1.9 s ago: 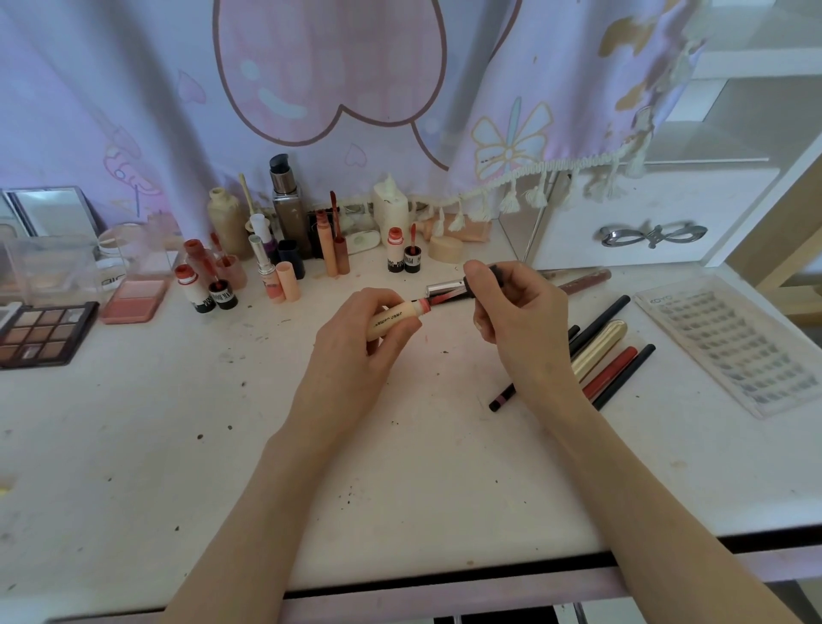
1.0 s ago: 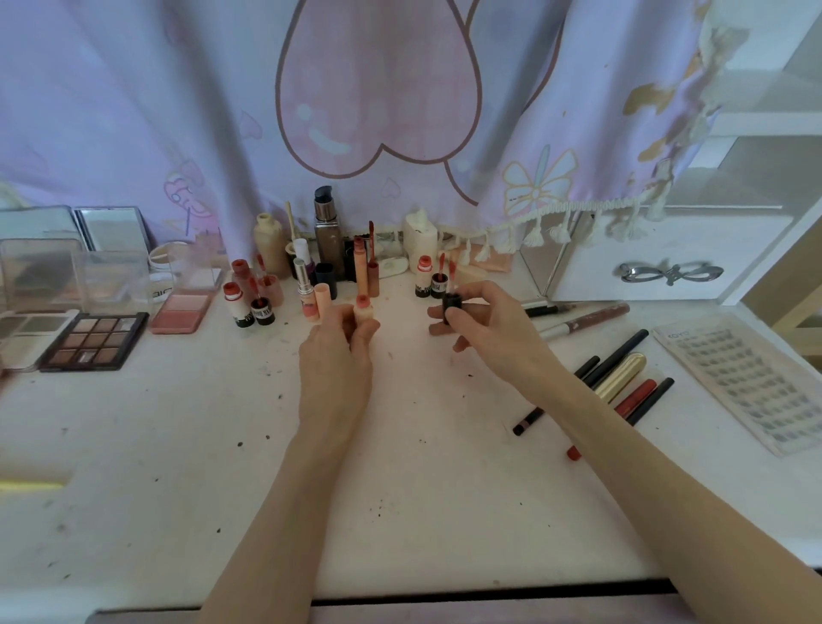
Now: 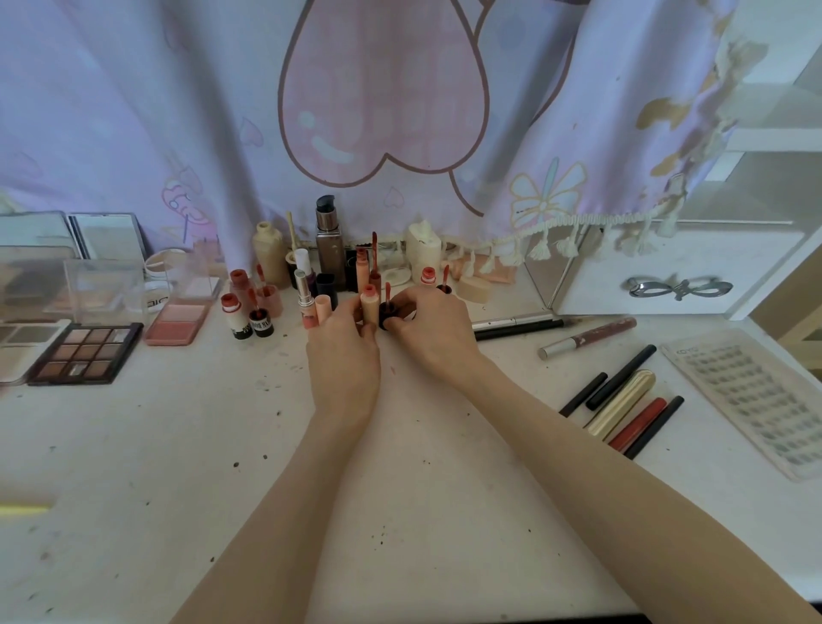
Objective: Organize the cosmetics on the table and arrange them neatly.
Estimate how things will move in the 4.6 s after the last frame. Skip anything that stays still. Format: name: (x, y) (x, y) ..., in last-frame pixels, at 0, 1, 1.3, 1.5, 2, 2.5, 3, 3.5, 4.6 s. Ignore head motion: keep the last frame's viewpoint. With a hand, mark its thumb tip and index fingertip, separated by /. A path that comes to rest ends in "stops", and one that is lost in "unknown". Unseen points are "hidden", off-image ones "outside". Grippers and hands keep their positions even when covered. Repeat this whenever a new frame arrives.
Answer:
silver mascara tube: (525, 319) hidden hidden hidden (434, 353) (426, 368) (430, 373) (432, 375) (435, 360)
silver mascara cap with wand: (487, 324) (476, 328) (474, 315) (474, 287) (479, 349) (480, 349) (486, 355) (488, 365) (529, 334)
left hand: (360, 322)/(365, 307) (421, 362)/(420, 332) (419, 360)/(422, 334) (420, 350)/(418, 305) (449, 361)/(442, 343) (445, 359)/(441, 358) (456, 370)/(438, 365) (458, 375)/(447, 367) (443, 363)/(435, 349)
right hand: (385, 313)/(385, 307) (498, 311)/(489, 314) (498, 308)/(495, 305) (492, 294)/(492, 285) (476, 328)/(485, 347) (464, 334)/(455, 341) (474, 345)/(471, 340) (468, 336)/(472, 372) (506, 338)/(497, 336)

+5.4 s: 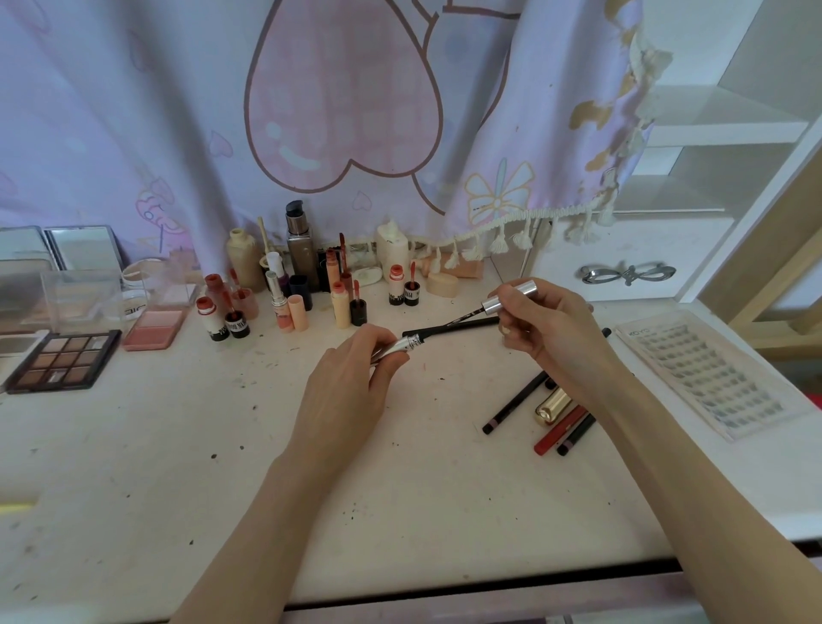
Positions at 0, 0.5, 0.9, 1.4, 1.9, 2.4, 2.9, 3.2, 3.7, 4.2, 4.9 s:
silver mascara tube: (394, 349) (384, 333) (375, 335) (377, 312) (400, 287) stops
silver mascara cap with wand: (506, 297) (503, 301) (479, 306) (450, 293) (428, 294) stops
long black makeup pencil: (471, 324) (471, 324) (471, 324) (471, 324) (471, 324) (471, 324) (471, 324) (471, 324) (447, 347) (378, 327) (351, 408)
clear pencil cap: (538, 311) (538, 311) (538, 311) (538, 311) (538, 311) (538, 311) (538, 311) (538, 311) (515, 319) (469, 271) (339, 341)
left hand: (404, 347)/(396, 339) (391, 336)/(391, 335) (377, 332)/(379, 320) (380, 316)/(383, 310) (401, 292)/(408, 284) (405, 290)/(400, 268) (401, 294)/(395, 268) (399, 295)/(392, 268) (399, 352)/(399, 325) (335, 334)/(347, 324) (337, 350)/(356, 319)
right hand: (498, 290)/(487, 300) (503, 299)/(495, 299) (480, 305)/(458, 306) (443, 298)/(443, 287) (427, 300)/(423, 290) (423, 304)/(420, 292) (425, 304)/(421, 287) (449, 299)/(444, 291) (428, 332)/(415, 329) (441, 319)/(435, 336) (383, 367)/(375, 381)

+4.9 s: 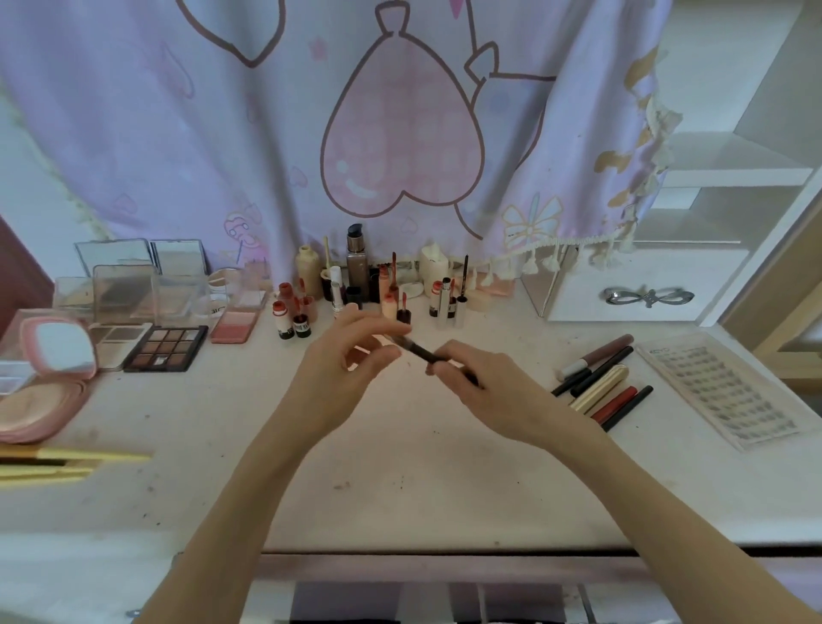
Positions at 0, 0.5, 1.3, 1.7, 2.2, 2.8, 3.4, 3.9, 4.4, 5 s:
long black makeup pencil: (439, 362) (402, 409) (241, 422) (213, 422) (202, 420) (214, 414) (228, 409) stops
clear pencil cap: (396, 338) (345, 349) hidden hidden hidden hidden (217, 382) stops
slim black eyeliner pen with pink band: (565, 386) (565, 386) (565, 386) (565, 386) (565, 386) (565, 386) (539, 401) (518, 385) (531, 365) (507, 378)
black eyeliner cap: (579, 377) (579, 377) (579, 377) (579, 377) (579, 377) (579, 377) hidden hidden (586, 340) (496, 313)
left hand: (394, 346)/(413, 320) (341, 336)/(358, 343) (222, 372)/(212, 379) (214, 372)/(213, 363) (221, 379)/(225, 362) (292, 361)/(290, 327) (541, 409)/(524, 383) (479, 386)/(481, 382) (495, 381)/(502, 375) (441, 358)/(449, 343)
right hand: (430, 362)/(422, 374) (354, 356)/(352, 384) (235, 364)/(255, 384) (234, 365)/(256, 364) (232, 413)/(229, 378) (323, 381)/(316, 355) (549, 400)/(545, 369) (553, 396)/(548, 356) (553, 341)/(529, 352) (494, 338)/(483, 356)

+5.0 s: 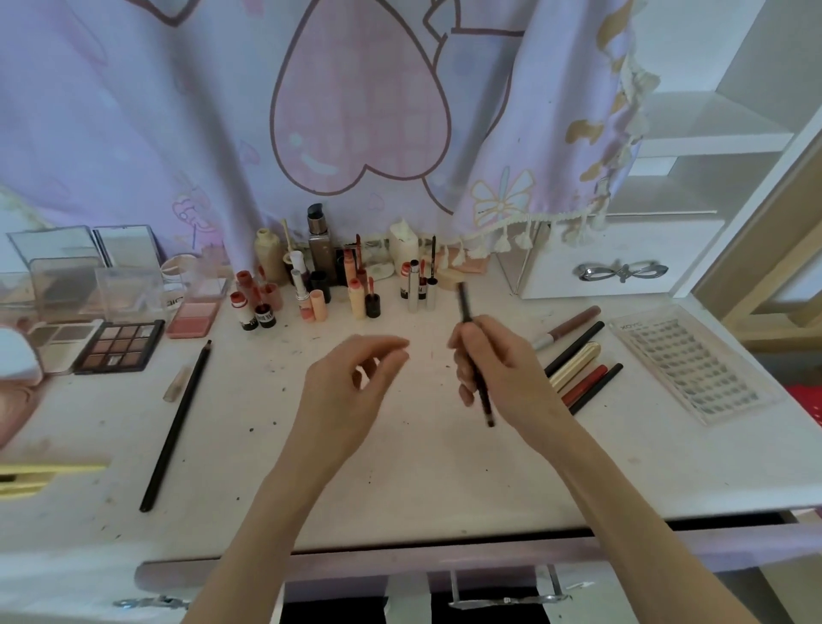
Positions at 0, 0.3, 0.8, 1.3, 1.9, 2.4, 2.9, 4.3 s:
slim black eyeliner pen with pink band: (477, 365) (424, 389) (388, 390) (395, 384) (274, 403) (232, 404) (199, 401) (214, 399)
black eyeliner cap: (464, 301) (392, 374) (353, 377) (309, 359) (238, 385) (208, 390) stops
left hand: (405, 353)/(413, 337) (388, 355)/(396, 348) (349, 366)/(352, 366) (293, 358)/(289, 357) (232, 386)/(228, 382) (159, 393)/(168, 369) (154, 407)/(178, 381) (471, 383)/(471, 332)
right hand: (461, 328)/(449, 349) (397, 384)/(391, 408) (365, 385)/(370, 411) (387, 383)/(371, 396) (264, 377)/(283, 364) (259, 393)/(245, 379) (225, 405)/(216, 378) (537, 333)/(522, 319)

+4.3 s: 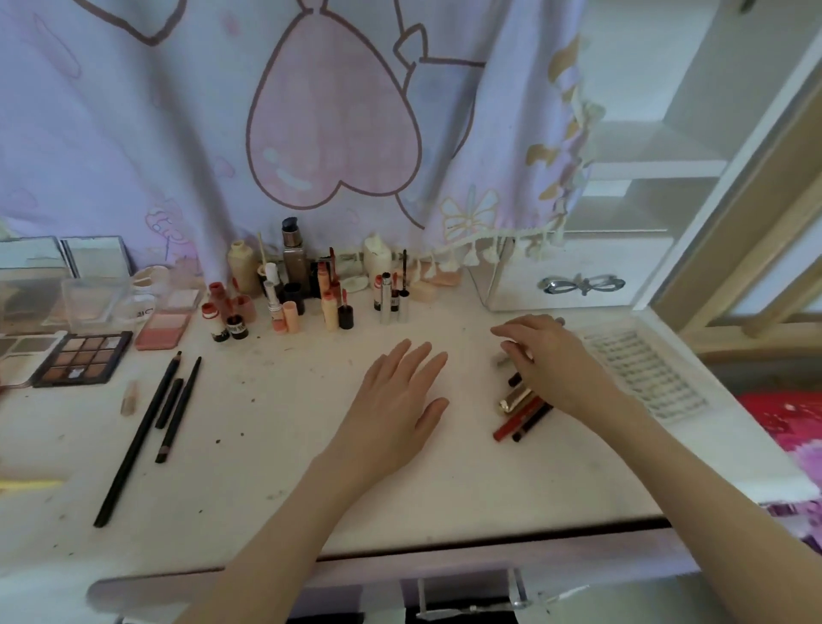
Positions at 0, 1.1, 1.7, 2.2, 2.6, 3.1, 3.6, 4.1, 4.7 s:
reddish-brown lip gloss tube: (556, 323) (458, 375) (427, 401) (418, 394) (414, 386) (372, 402) (378, 387) (384, 394) (391, 394)
white lip gloss cap with wand: (503, 359) (416, 365) (383, 400) (370, 372) (363, 329) (401, 342) (431, 362) (453, 364) (485, 347)
left hand: (442, 391)/(442, 341) (431, 366)/(418, 330) (391, 357)/(383, 408) (384, 358)/(381, 371) (401, 367)/(405, 362) (410, 381)/(397, 378) (404, 387)/(397, 382) (401, 402)/(403, 387) (405, 398)/(410, 388)
right hand: (506, 342)/(492, 329) (434, 384)/(428, 387) (400, 408)/(407, 397) (411, 397)/(402, 398) (410, 386)/(393, 392) (418, 315)/(413, 343) (427, 366)/(431, 354) (447, 361)/(446, 358) (484, 323)/(477, 352)

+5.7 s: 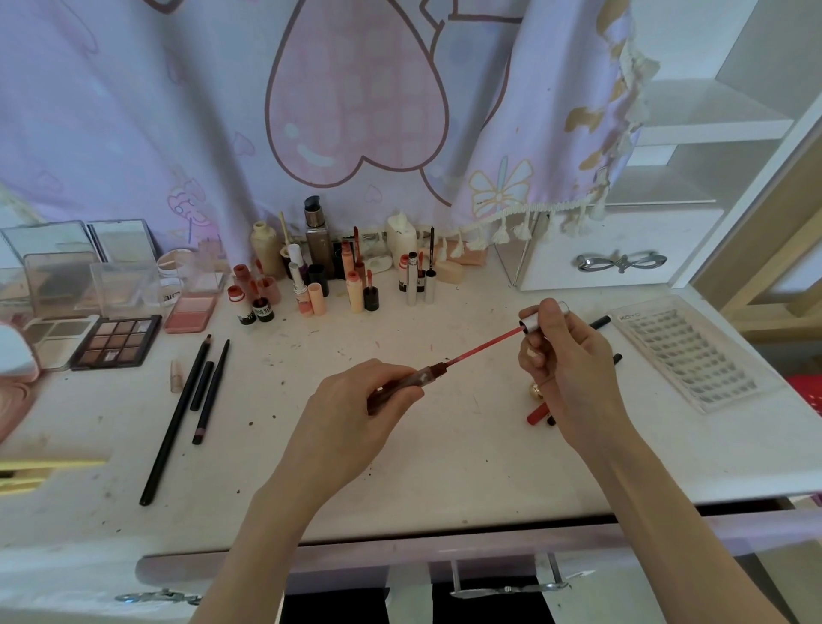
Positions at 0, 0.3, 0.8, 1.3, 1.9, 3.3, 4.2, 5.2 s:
reddish-brown lip gloss tube: (405, 383) (403, 383) (406, 386) (398, 382) (401, 383) (384, 381) (258, 384) (258, 389)
white lip gloss cap with wand: (543, 319) (551, 319) (548, 316) (558, 317) (546, 323) (536, 322) (335, 385) (265, 408)
left hand: (418, 388)/(425, 376) (417, 387)/(424, 374) (422, 389)/(427, 376) (412, 386)/(415, 371) (415, 387)/(419, 372) (395, 387)/(409, 368) (259, 378)/(253, 375) (250, 388)/(256, 365)
right hand: (541, 299)/(521, 322) (551, 297)/(531, 323) (546, 299)/(526, 321) (558, 297)/(534, 323) (543, 304)/(524, 327) (533, 306)/(512, 316) (332, 378)/(329, 373) (274, 428)/(266, 410)

